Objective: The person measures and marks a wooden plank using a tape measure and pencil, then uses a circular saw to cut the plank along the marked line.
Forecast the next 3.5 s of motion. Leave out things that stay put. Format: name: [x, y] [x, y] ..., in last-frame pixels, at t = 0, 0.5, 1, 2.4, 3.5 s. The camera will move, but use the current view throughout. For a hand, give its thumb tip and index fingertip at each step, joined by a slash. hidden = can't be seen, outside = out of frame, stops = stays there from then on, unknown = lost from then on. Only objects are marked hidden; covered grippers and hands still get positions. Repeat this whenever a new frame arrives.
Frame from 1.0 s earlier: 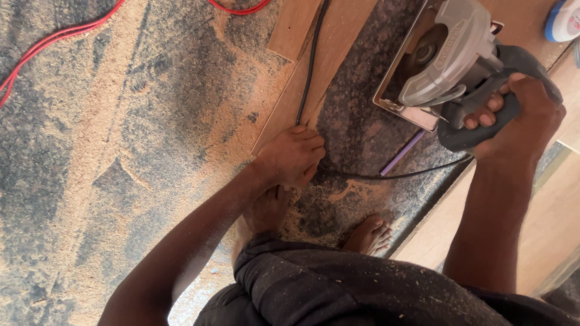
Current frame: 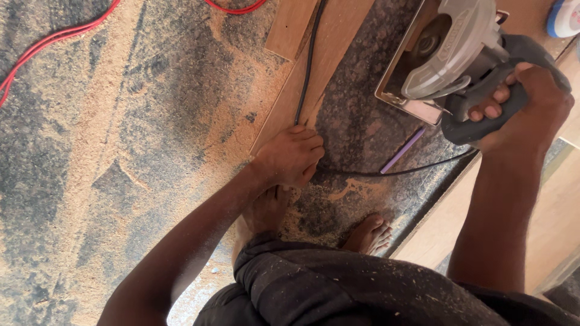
gray circular saw: [469, 62] [473, 59] [474, 55] [480, 49] [484, 42]
right hand: [529, 70]/[517, 83] [528, 71]/[519, 84] [529, 67]/[519, 78] [537, 57]/[529, 71] [543, 50]/[534, 65]

